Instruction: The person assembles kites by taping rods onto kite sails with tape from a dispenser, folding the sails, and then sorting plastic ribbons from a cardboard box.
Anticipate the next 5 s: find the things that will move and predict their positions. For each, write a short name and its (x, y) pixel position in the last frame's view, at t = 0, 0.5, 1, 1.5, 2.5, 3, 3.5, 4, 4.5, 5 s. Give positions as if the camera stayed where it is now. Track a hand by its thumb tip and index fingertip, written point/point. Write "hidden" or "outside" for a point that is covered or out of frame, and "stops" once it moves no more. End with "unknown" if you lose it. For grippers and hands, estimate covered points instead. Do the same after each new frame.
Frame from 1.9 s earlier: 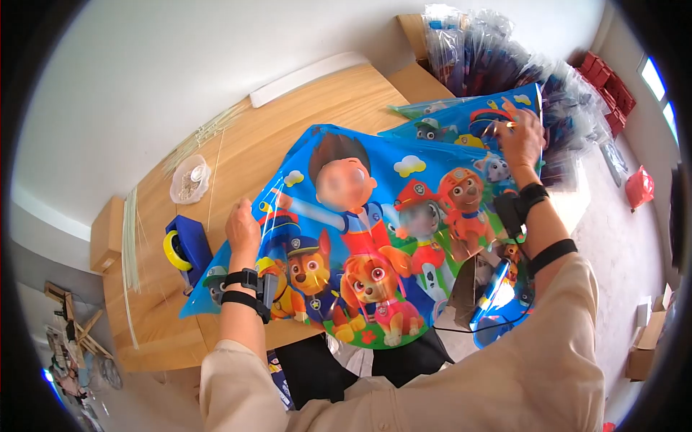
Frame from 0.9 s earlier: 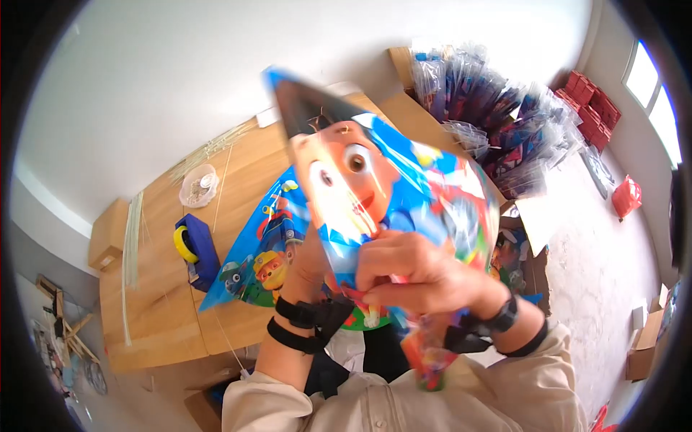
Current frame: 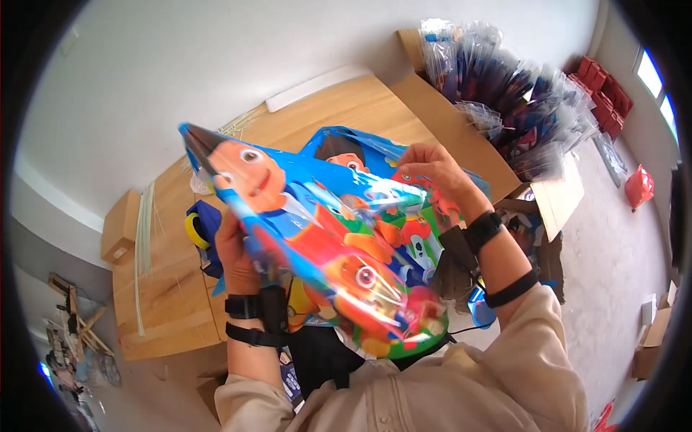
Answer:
blue cartoon kite sail: (319, 238) (324, 226) (369, 223) (366, 222) (367, 219) (358, 225) (381, 215) stops
blue tape dispenser with yellow tape: (202, 234) (202, 234) (202, 234) (202, 234) (198, 214) stops
curled cartoon kite sail: (479, 302) (479, 302) (479, 302) (479, 302) (479, 302) (479, 302) (479, 302) (520, 285) (512, 250) (502, 257)
left hand: (240, 208)/(260, 188) (257, 211)/(259, 216) (274, 194)/(271, 191) (275, 235)/(265, 222) (206, 238)/(180, 234) (293, 282)/(267, 257) (290, 279)/(267, 252) (284, 275)/(265, 254) (287, 277)/(269, 257) (279, 276)/(264, 258)
right hand: (400, 180)/(396, 176) (389, 188)/(394, 181) (476, 165)/(475, 153) (393, 225)/(385, 194) (398, 216)/(391, 187) (437, 240)/(434, 215) (544, 313)/(542, 313) (514, 281)/(514, 283) (487, 235)/(485, 228) (489, 280)/(495, 257)

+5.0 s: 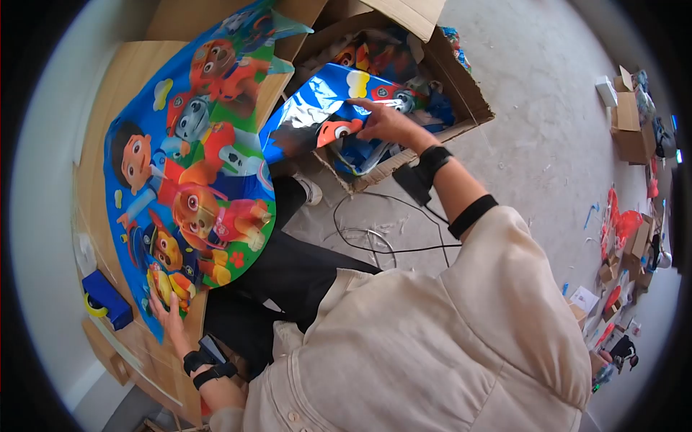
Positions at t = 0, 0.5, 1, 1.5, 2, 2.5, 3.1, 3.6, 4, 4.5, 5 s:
curled cartoon kite sail: (330, 108) (349, 87) (355, 67) (358, 61) (359, 64) (358, 61) (363, 52) (365, 43) (358, 40) (353, 37) (349, 37)
bunch of blue plastic ribbons: (432, 111) (432, 111) (428, 103) (400, 102) (382, 112) (363, 123) (426, 71) (421, 85) (421, 85) (384, 116) (393, 110)
left hand: (169, 296)/(151, 292) (340, 127)/(353, 100) (330, 98)/(332, 88) (322, 92)/(327, 81) (326, 91)/(323, 86) (319, 89)/(323, 83) (320, 76)/(321, 68) (321, 65)/(323, 55) (315, 64)/(314, 54) (309, 69)/(308, 57) (307, 71)/(307, 60)
right hand: (357, 137)/(349, 104) (359, 142)/(361, 103) (439, 115)/(443, 110) (350, 126)/(347, 126) (329, 168)/(325, 159) (376, 116)/(390, 98) (441, 59)/(440, 67) (365, 122)/(360, 105) (362, 148)/(369, 143) (364, 153)/(372, 148) (421, 87)/(423, 86)

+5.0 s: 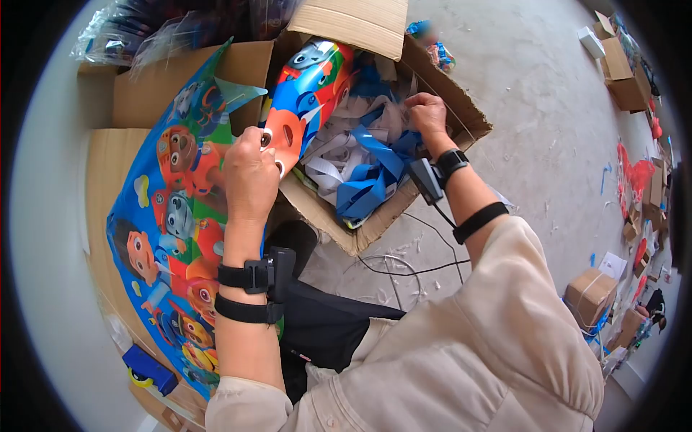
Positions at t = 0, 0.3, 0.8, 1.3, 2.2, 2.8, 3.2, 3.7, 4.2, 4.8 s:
curled cartoon kite sail: (301, 99) (305, 100) (295, 102) (306, 100) (313, 102) (374, 145) stops
tangle of white strips: (344, 140) (344, 140) (369, 127) (382, 118) (376, 123) hidden hidden hidden hidden hidden
left hand: (268, 150)/(265, 136) (274, 147)/(270, 133) (260, 146)/(261, 133) (268, 150)/(265, 135) (290, 161)/(292, 153) (267, 307)/(261, 307) (264, 371)/(258, 366) (276, 421)/(276, 419) (286, 429)/(290, 426) (297, 407)/(299, 408)
right hand: (404, 110)/(406, 107) (342, 181)/(331, 132) (392, 135)/(392, 136) (407, 129)/(426, 86) (408, 100)/(419, 70) (386, 234)/(381, 210) (332, 356)/(329, 341) (307, 372)/(298, 363) (283, 375)/(273, 371) (279, 382)/(275, 377)

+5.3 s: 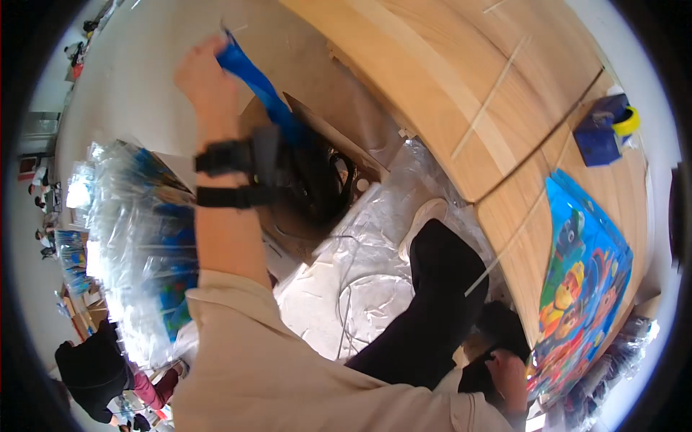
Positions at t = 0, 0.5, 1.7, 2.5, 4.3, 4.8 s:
curled cartoon kite sail: (485, 398) (485, 398) (485, 398) (485, 398) (538, 378) (537, 375)
long blue plastic ribbon: (257, 86) hidden (477, 51) stops
right hand: (489, 366)/(495, 358) (483, 372)/(492, 368) (468, 412)/(472, 405) outside (497, 428)/(500, 427) outside

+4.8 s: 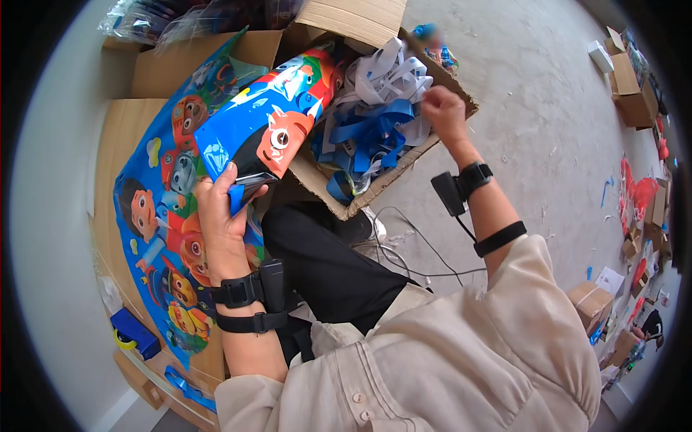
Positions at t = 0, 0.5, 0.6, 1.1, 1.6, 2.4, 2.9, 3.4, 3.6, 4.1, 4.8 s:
curled cartoon kite sail: (267, 121) (267, 116) (267, 115) (269, 117) (272, 118) (270, 121) (277, 114) (286, 113) (282, 117) (278, 116) (298, 89)
bunch of blue plastic ribbons: (365, 135) (358, 133) (341, 143) (352, 145) (352, 145) (386, 74) (408, 93) (339, 163) stops
tangle of white strips: (387, 78) (387, 78) (387, 78) (387, 78) (381, 86) (362, 122) (362, 122) (354, 124) (366, 109) (361, 119) (369, 99)
left hand: (229, 162)/(236, 161) (234, 161)/(235, 165) (234, 162)/(236, 166) (236, 162)/(237, 164) (233, 161)/(239, 162) (232, 161)/(237, 161) (232, 160)/(241, 163) (234, 158)/(239, 158) (235, 159)/(240, 158) (236, 162)/(244, 162) (243, 159)/(243, 160)
right hand: (429, 100)/(429, 90) (392, 127)/(391, 117) (365, 133)/(363, 130) (342, 169)/(343, 161) (392, 116)/(437, 77) (415, 52)/(413, 50) (440, 85)/(434, 82) (310, 180)/(310, 178) (336, 161)/(333, 149) (379, 139)/(392, 130) (369, 99)/(367, 91)

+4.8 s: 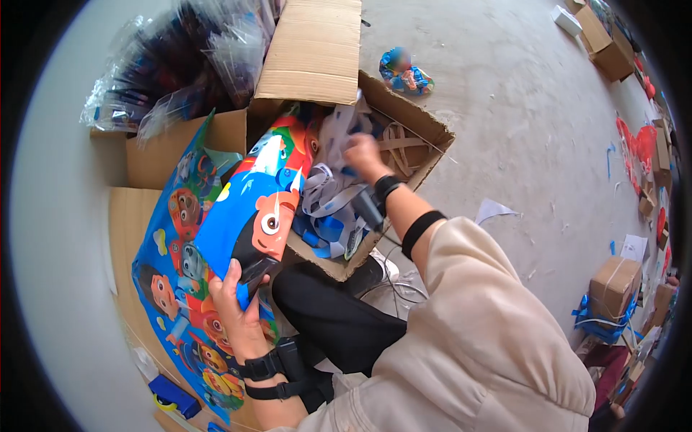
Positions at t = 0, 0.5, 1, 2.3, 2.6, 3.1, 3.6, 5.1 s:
curled cartoon kite sail: (259, 194) (263, 197) (256, 208) (277, 205) (353, 184) (351, 180) (366, 199) (399, 174)
tangle of white strips: (335, 173) (333, 195) (352, 171) (361, 161) (294, 176) (294, 176) hidden hidden
left hand: (233, 260)/(235, 257) (233, 283)/(212, 268) (224, 281)/(196, 263) (246, 268)/(240, 261) (355, 287)/(356, 276) (320, 272)/(315, 243) (345, 282)/(337, 264) (377, 232)/(382, 225)
right hand: (348, 152)/(344, 145) (309, 251)/(309, 247) (389, 166)/(392, 144) (363, 178)/(380, 145) (303, 220)/(310, 192) (370, 259)/(377, 240) (427, 309)/(432, 300) (480, 345)/(481, 342)

